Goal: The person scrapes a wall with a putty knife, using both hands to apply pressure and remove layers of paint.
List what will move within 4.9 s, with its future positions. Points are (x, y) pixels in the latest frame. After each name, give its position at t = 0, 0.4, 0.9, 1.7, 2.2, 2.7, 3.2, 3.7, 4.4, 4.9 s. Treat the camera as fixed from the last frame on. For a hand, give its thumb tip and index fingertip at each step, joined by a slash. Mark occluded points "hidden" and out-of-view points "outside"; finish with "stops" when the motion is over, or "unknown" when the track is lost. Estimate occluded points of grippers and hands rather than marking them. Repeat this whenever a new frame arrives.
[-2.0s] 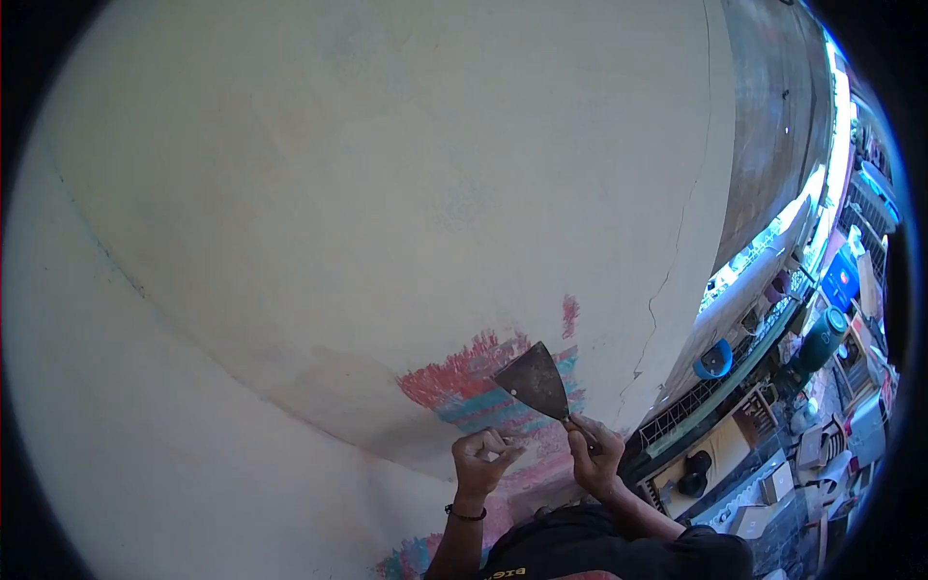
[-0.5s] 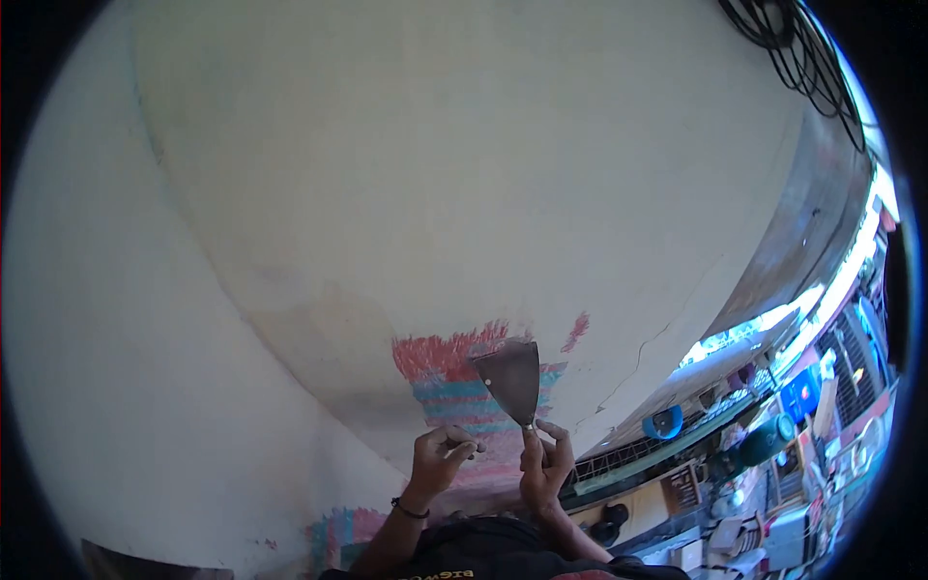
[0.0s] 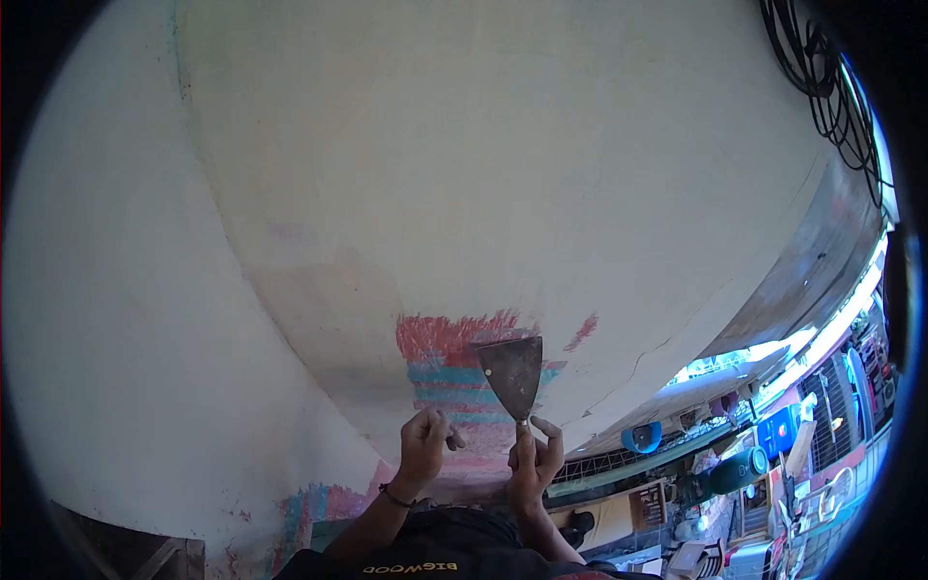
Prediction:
metal putty knife: (515, 381) (512, 368) (506, 376) (510, 362) (510, 352) (501, 364) (505, 347) (493, 367) (492, 366) (503, 352)
left hand: (444, 418)/(442, 435) (511, 391)/(513, 373) (510, 364)/(515, 365) (510, 347)/(517, 348) (511, 342)/(516, 336) (502, 349)/(512, 351) (504, 337)/(513, 337) (495, 351)/(504, 354) (495, 350)/(500, 353) (506, 338)/(509, 337)
right hand: (527, 432)/(533, 421) (516, 445)/(525, 417) (517, 443)/(522, 412) (523, 433)/(526, 401) (520, 440)/(520, 405) (516, 442)/(515, 409) (517, 430)/(518, 396) (508, 442)/(510, 407) (505, 440)/(508, 405) (520, 432)/(521, 396)

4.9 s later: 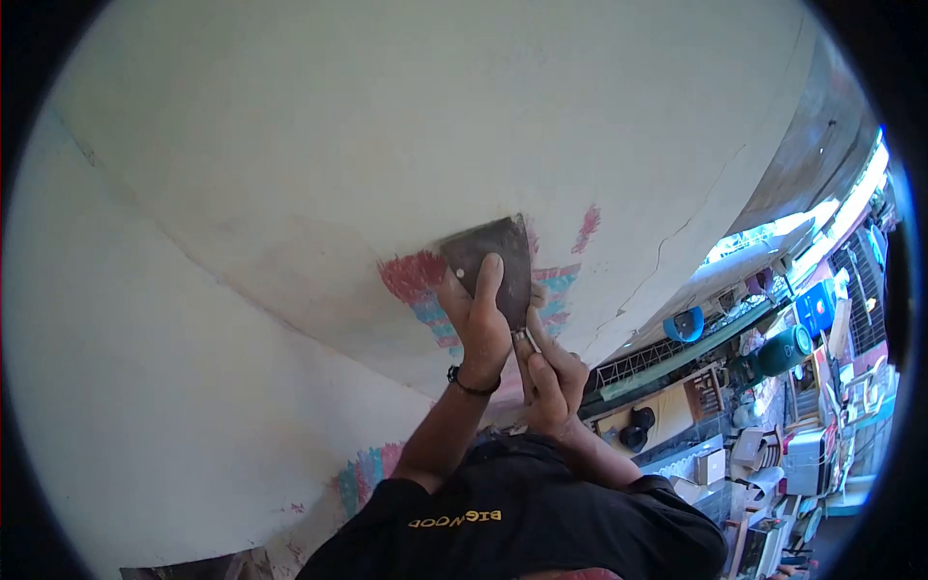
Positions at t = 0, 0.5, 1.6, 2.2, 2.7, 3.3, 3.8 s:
right hand: (537, 359)/(532, 317) (537, 361)/(533, 318) (544, 354)/(539, 315) (548, 344)/(536, 303) (541, 360)/(526, 320) stops

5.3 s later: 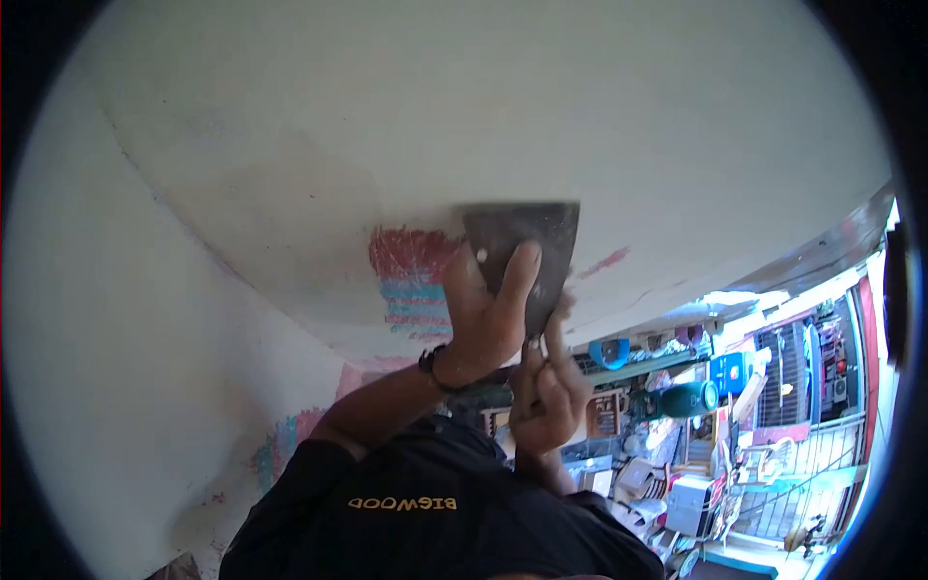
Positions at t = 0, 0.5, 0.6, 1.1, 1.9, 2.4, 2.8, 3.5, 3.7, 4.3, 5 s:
metal putty knife: (528, 264) (523, 263) (506, 281) (520, 266) (532, 255) (519, 283) (528, 265) (530, 264) (521, 276) (528, 263) (550, 226)
left hand: (531, 245)/(535, 246) (531, 245)/(538, 240) (517, 269)/(523, 260) (531, 251)/(532, 252) (547, 239)/(551, 258) (522, 260)/(528, 266) (535, 247)/(543, 256) (539, 249)/(542, 250) (523, 255)/(522, 249) (541, 246)/(540, 238) (556, 215)/(558, 211)
right hand: (534, 369)/(558, 339) (545, 382)/(542, 327) (535, 383)/(525, 333) (546, 386)/(536, 330) (549, 378)/(537, 326) (541, 385)/(538, 329) (547, 377)/(538, 325) (550, 370)/(545, 319) (547, 377)/(546, 323) (542, 374)/(542, 337) (551, 354)/(569, 293)

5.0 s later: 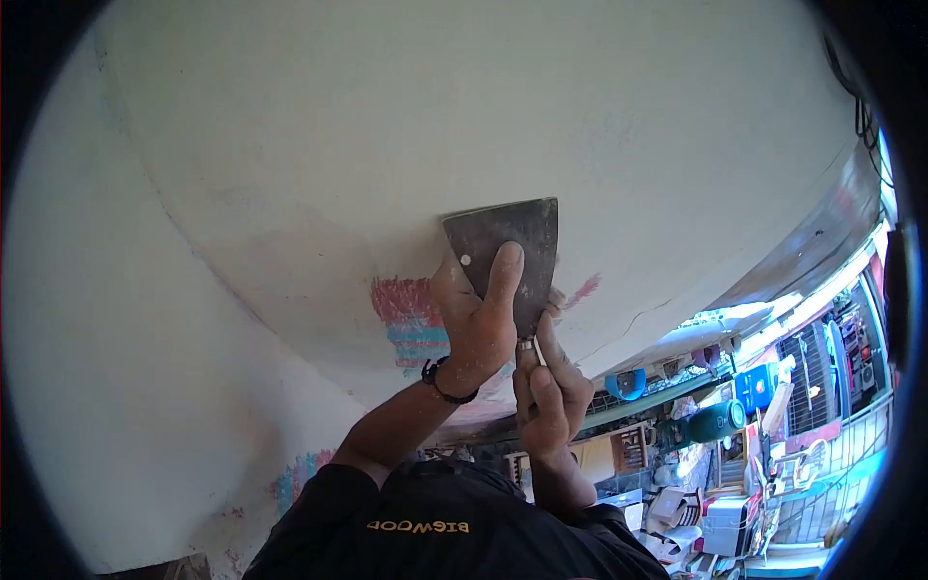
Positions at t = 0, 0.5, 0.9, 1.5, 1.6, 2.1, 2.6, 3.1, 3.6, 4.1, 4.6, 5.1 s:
metal putty knife: (512, 264) (509, 418) (529, 369) (504, 373) (509, 373) (518, 365) (512, 376) (511, 371) (514, 366) (515, 373) (522, 363) (521, 372)
left hand: (511, 253)/(517, 250) (487, 406)/(487, 416) (489, 384)/(499, 390) (516, 371)/(515, 372) (524, 368)/(524, 370) (534, 360)/(535, 363) (522, 364)/(522, 371) (523, 365)/(522, 374) (519, 358)/(515, 359) (527, 358)/(526, 364) (531, 355)/(529, 359) (535, 357)/(534, 361)
right hand: (526, 374)/(541, 320) (516, 447)/(525, 431) (527, 414)/(541, 396) (504, 419)/(519, 399) (508, 414)/(523, 394) (515, 409)/(525, 391) (517, 413)/(524, 396) (516, 416)/(524, 398) (519, 407)/(528, 389) (517, 415)/(525, 398) (524, 408)/(532, 389) (524, 415)/(535, 393)

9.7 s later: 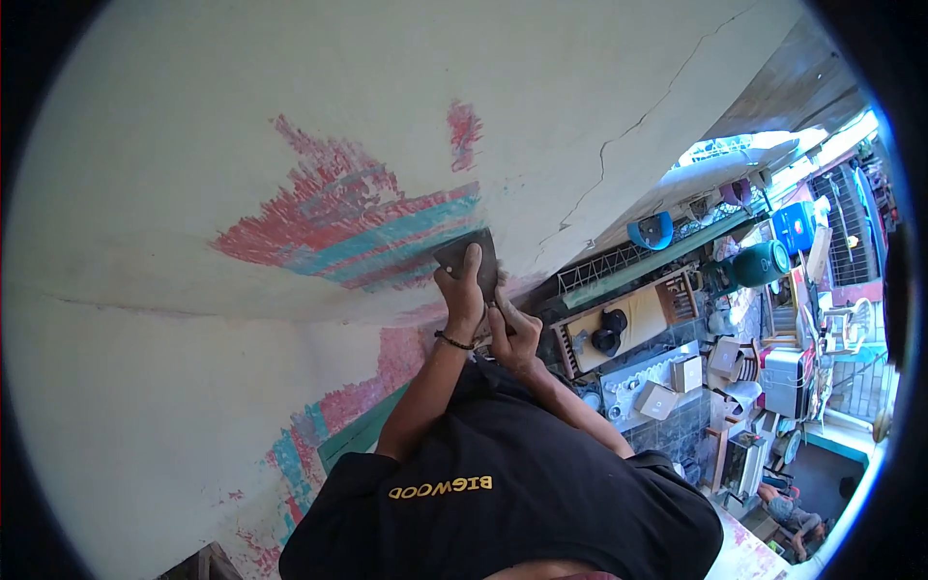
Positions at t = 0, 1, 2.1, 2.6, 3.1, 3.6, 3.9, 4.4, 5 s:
metal putty knife: (473, 262) (471, 251) (474, 259) (468, 235) (460, 235) (463, 220) (460, 229) (457, 214) (446, 218)
left hand: (476, 243)/(484, 252) (470, 233)/(471, 237) (478, 241)/(487, 248) (462, 211)/(472, 209) (458, 209)/(470, 208) (460, 185)/(471, 187) (458, 194)/(463, 193) (451, 185)/(461, 188) (441, 188)/(449, 188)
right hand: (496, 312)/(499, 290) (495, 299)/(500, 276) (498, 304)/(502, 281) (503, 294)/(502, 263) (506, 319)/(500, 273) (505, 299)/(509, 253) (500, 304)/(500, 261) (505, 302)/(504, 254) (491, 302)/(494, 249)

